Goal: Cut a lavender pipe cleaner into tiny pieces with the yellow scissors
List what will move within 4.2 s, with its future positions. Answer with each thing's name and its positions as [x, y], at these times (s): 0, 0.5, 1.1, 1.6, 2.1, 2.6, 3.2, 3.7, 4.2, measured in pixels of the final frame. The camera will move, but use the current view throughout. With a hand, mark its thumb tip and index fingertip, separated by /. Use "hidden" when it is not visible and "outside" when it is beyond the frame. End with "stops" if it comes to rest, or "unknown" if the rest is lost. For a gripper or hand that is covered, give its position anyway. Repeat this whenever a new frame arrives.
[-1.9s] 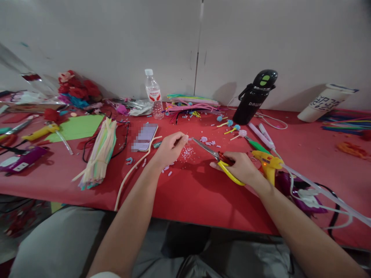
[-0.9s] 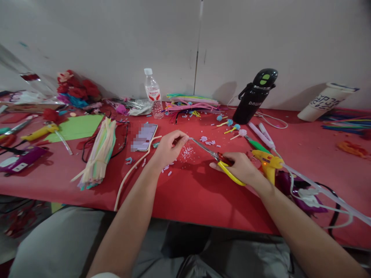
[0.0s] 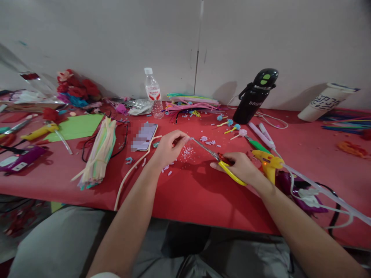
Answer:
left hand: [188, 139]/[188, 143] [189, 138]/[188, 143] [188, 138]/[187, 144] [187, 137]/[184, 146] [188, 137]/[183, 147] [185, 138]/[182, 147] [175, 152]/[173, 151] [167, 159]/[168, 160] [172, 160]/[172, 164]

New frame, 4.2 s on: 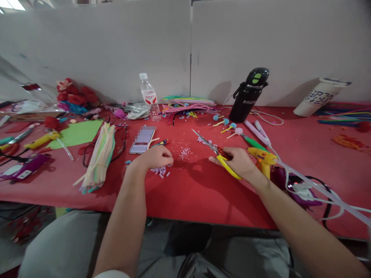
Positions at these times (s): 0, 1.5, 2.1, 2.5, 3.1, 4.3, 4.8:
yellow-handled scissors: [220, 155] [225, 148] [218, 155] [218, 155] [218, 158] [217, 157] [216, 160]
short lavender pipe cleaner piece: hidden [198, 135] [191, 131] stops
left hand: [170, 161]/[170, 165] [197, 136]/[196, 137] [190, 131]/[190, 135] stops
right hand: [212, 160]/[231, 160] [216, 151]/[231, 156] [209, 161]/[226, 163] [210, 161]/[226, 163] [211, 162]/[224, 165] stops

